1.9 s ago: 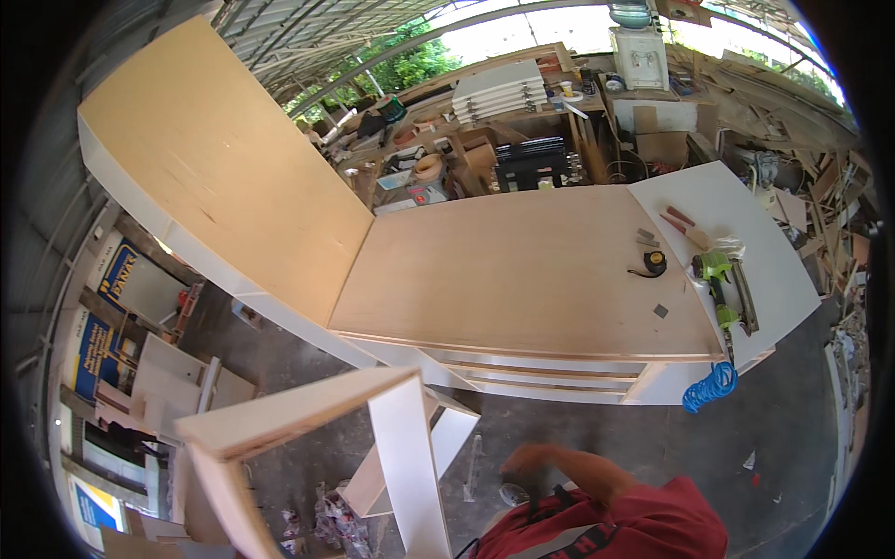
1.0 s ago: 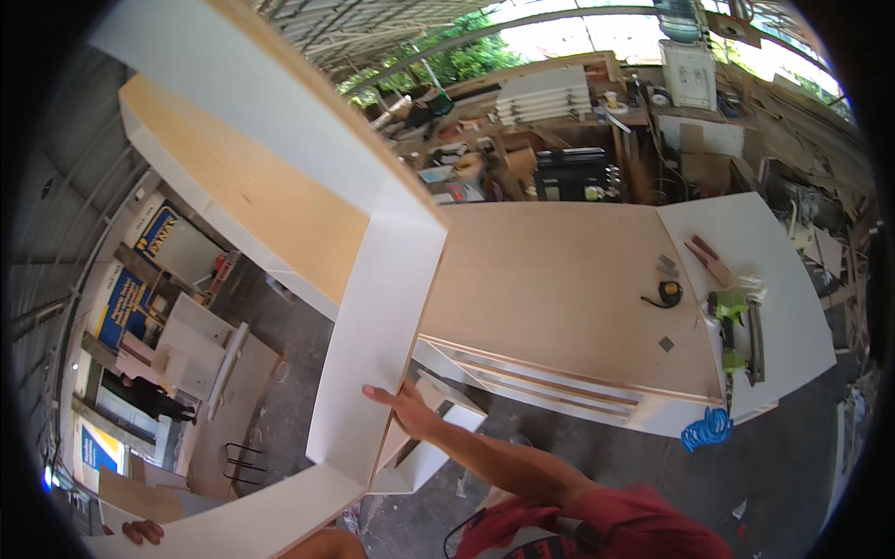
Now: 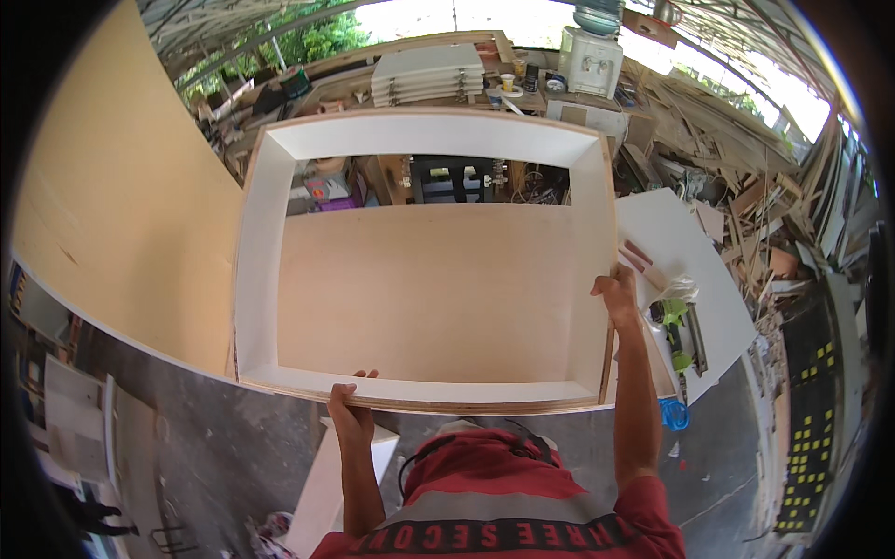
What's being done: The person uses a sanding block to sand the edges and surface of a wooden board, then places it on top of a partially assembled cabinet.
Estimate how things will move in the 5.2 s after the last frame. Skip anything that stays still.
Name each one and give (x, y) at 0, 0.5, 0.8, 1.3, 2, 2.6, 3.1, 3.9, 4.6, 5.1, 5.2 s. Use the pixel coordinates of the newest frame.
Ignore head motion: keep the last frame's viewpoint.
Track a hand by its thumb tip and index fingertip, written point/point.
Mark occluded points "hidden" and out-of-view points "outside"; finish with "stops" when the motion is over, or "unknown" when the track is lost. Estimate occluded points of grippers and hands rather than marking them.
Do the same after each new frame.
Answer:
rectangular wooden frame with white interior: (427, 263) (400, 294) (409, 306) (411, 303) (411, 304) (438, 298) (443, 290) (457, 278) (464, 268) (452, 263) (452, 268)
left hand: (349, 385)/(352, 371) (379, 383)/(382, 387) (404, 384)/(409, 393) (432, 376)/(445, 383) (332, 416)/(317, 420) (383, 441)/(370, 428) (431, 427)/(403, 409) (459, 408)/(423, 392) (416, 392)/(422, 378) (409, 377)/(435, 380) (409, 378)/(432, 382)
right hand: (599, 284)/(598, 283) (560, 250)/(563, 256) (550, 234)/(554, 226) (543, 217)/(543, 201) (553, 308)/(570, 303) (547, 272)/(554, 265) (550, 233)/(562, 226) (528, 293)/(544, 278) (584, 369)/(574, 371) (605, 386)/(596, 384) (607, 391)/(600, 387)

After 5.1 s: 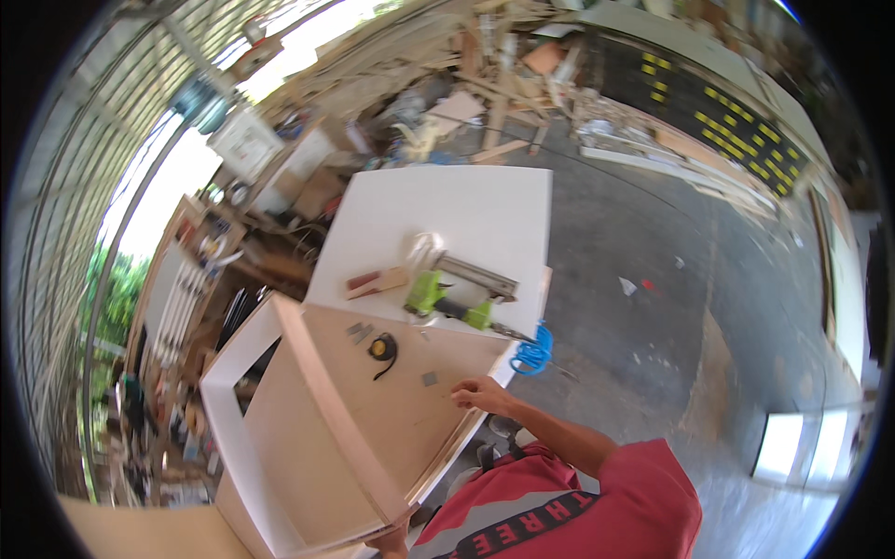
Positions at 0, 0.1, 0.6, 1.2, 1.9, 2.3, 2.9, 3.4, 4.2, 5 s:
rectangular wooden frame with white interior: (296, 426) (301, 427) (309, 421) (299, 429) (299, 436) (311, 435) (314, 438) (297, 435) stops
green pneumatic nail gun: (459, 299) (459, 299) (459, 299) (459, 299) (459, 299) (459, 299) (459, 299) (457, 300) (642, 288) (591, 314)
blue coiled air hose: (531, 351) (531, 351) (531, 351) (531, 351) (531, 351) (531, 351) (531, 351) (537, 366) (616, 326) (600, 273)
wooden sanding block with red-brown sandpaper: (376, 282) (376, 282) (376, 282) (376, 282) (376, 282) (376, 282) (376, 282) (376, 282) (398, 313) (365, 340)
white rag: (424, 252) (424, 252) (424, 252) (424, 252) (424, 252) (424, 252) (424, 252) (424, 252) (443, 295) (425, 351)
left hand: (355, 515)/(374, 495) (357, 513)/(377, 496) (362, 515)/(387, 500) (264, 547)/(267, 542) (290, 558)/(295, 558) outside outside (362, 331)/(342, 317) (444, 333)/(428, 321) (348, 367)/(338, 370)
right hand: (455, 395)/(454, 395) (462, 394)/(460, 393) (523, 428)/(520, 425) (377, 520)/(398, 476) (384, 496)/(391, 455) (396, 518)/(402, 476) (469, 377)/(469, 355) (468, 332)/(469, 313) (647, 320)/(651, 305) (595, 336)/(593, 333)

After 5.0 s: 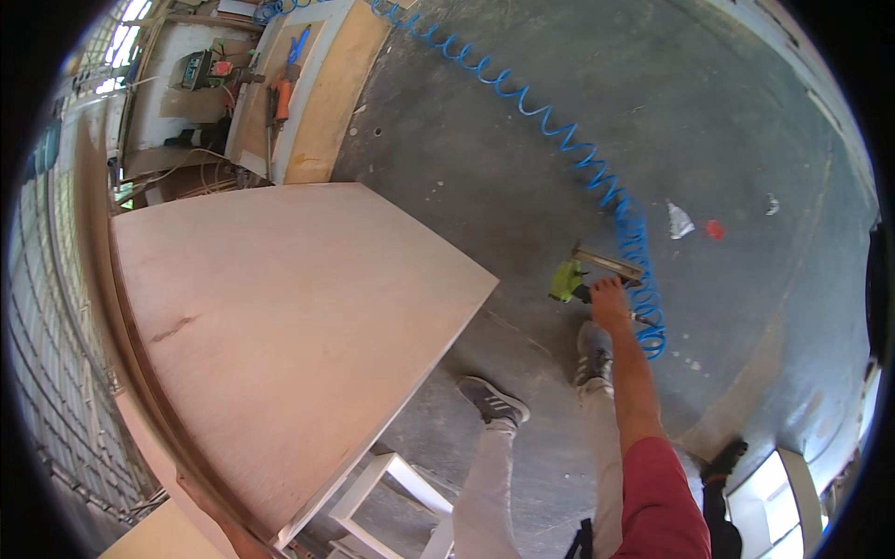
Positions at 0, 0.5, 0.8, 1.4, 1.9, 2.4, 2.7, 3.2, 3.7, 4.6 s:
blue coiled air hose: (622, 217) (603, 181) (617, 227) stops
wooden sanding block with red-brown sandpaper: (184, 430) (182, 440) (195, 428) (221, 424) (227, 435) (196, 461) (184, 507) (208, 552) outside outside
white rag: (217, 484) (234, 494) (221, 498) (242, 552) (229, 549) stops
left hand: (183, 466)/(185, 455) (196, 460)/(191, 455) (209, 439)/(204, 438) (240, 436)/(224, 436) (247, 449)/(227, 448) (215, 470)/(182, 466) (204, 515)/(181, 514) outside/(197, 553) outside outside
right hand: (596, 300)/(596, 290) (607, 302)/(608, 294) (662, 367)/(662, 376) (729, 389)/(722, 394) (666, 434)/(664, 432) (671, 428)/(665, 431) (687, 388)/(687, 377) outside/(160, 539) outside unknown

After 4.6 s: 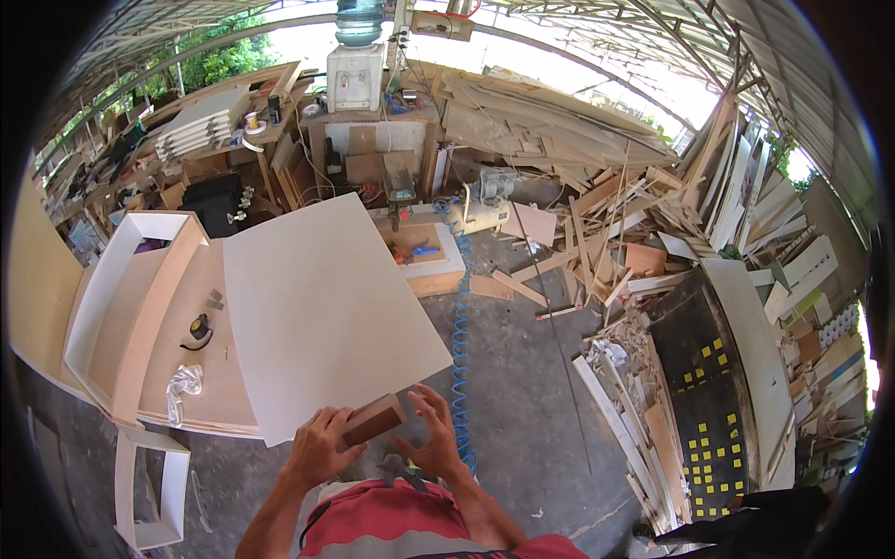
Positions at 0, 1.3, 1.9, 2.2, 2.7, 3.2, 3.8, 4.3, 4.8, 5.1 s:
wooden sanding block with red-brown sandpaper: (368, 422) (417, 408) (428, 410) (411, 436) (351, 453) (317, 493) (311, 496) (305, 499) (309, 492) (309, 493)
left hand: (363, 451)/(351, 411) (413, 438)/(394, 396) (426, 442)/(408, 410) (405, 420)/(403, 408) (339, 451)/(330, 444) (304, 489)/(296, 487) (298, 502)/(295, 475) (298, 499)/(296, 478) (300, 491)/(298, 475) (294, 489)/(295, 475)
right hand: (396, 432)/(411, 392) (440, 408)/(445, 387) (434, 410)/(436, 397) (415, 432)/(417, 404) (357, 476)/(365, 434) (325, 513)/(322, 477) (325, 519)/(318, 489) stops

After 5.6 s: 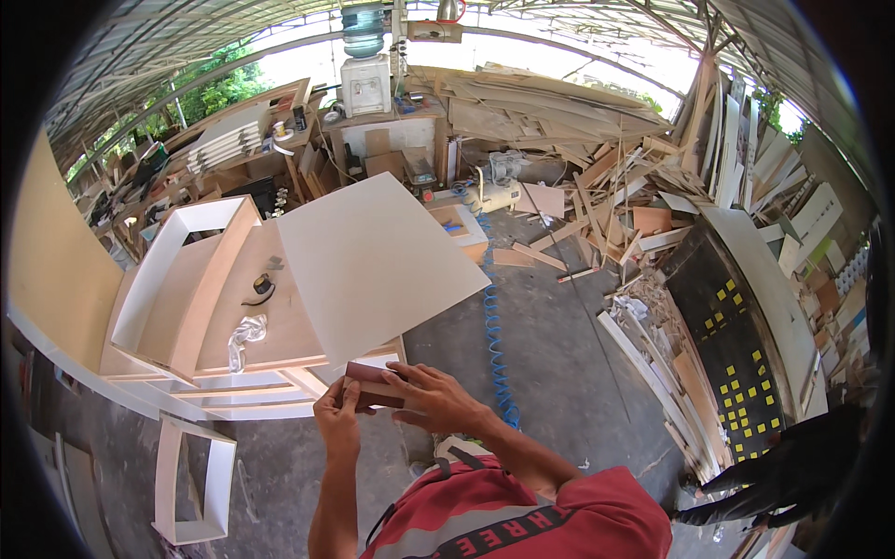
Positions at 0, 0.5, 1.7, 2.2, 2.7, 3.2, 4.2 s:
wooden sanding block with red-brown sandpaper: (373, 386) (373, 380) (371, 396) (397, 384) (438, 331) (500, 282) (476, 296)
left hand: (353, 381)/(357, 374) (351, 375)/(357, 367) (377, 402)/(365, 378) (404, 394)/(394, 374) (380, 371)/(359, 351) (354, 379)/(324, 360) (313, 389)/(306, 389)
right hand: (399, 416)/(388, 371) (402, 408)/(393, 367) (405, 420)/(389, 386) (404, 415)/(395, 364) (441, 350)/(446, 313) (492, 285)/(496, 286) (466, 290)/(475, 296)

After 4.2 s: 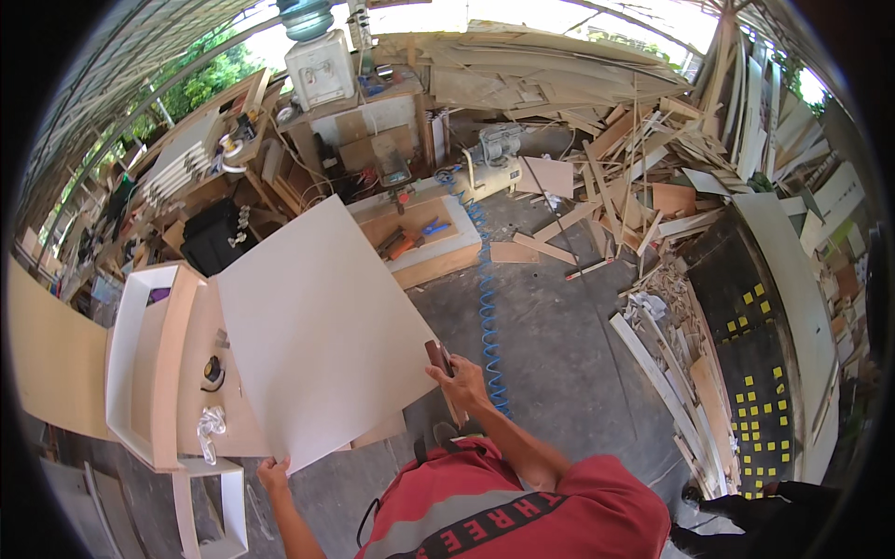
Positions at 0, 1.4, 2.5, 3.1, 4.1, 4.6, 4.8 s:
wooden sanding block with red-brown sandpaper: (443, 370) (479, 400) (382, 452) (446, 372) (407, 482) (438, 440) (405, 454)
thin plywood board with one white face: (329, 333) (242, 299) (327, 393) (335, 390) (334, 395) (324, 403) (324, 403)
left hand: (285, 458)/(280, 456) (166, 455)/(153, 430) (322, 506)/(295, 498) (306, 495)/(290, 482) (315, 497)/(300, 482) (327, 518)/(330, 518) (326, 508)/(329, 512)
right hand: (428, 369)/(445, 364) (470, 396)/(470, 402) (387, 465)/(382, 434) (438, 377)/(457, 354) (401, 469)/(406, 452) (426, 448)/(443, 417) (401, 466)/(404, 432)

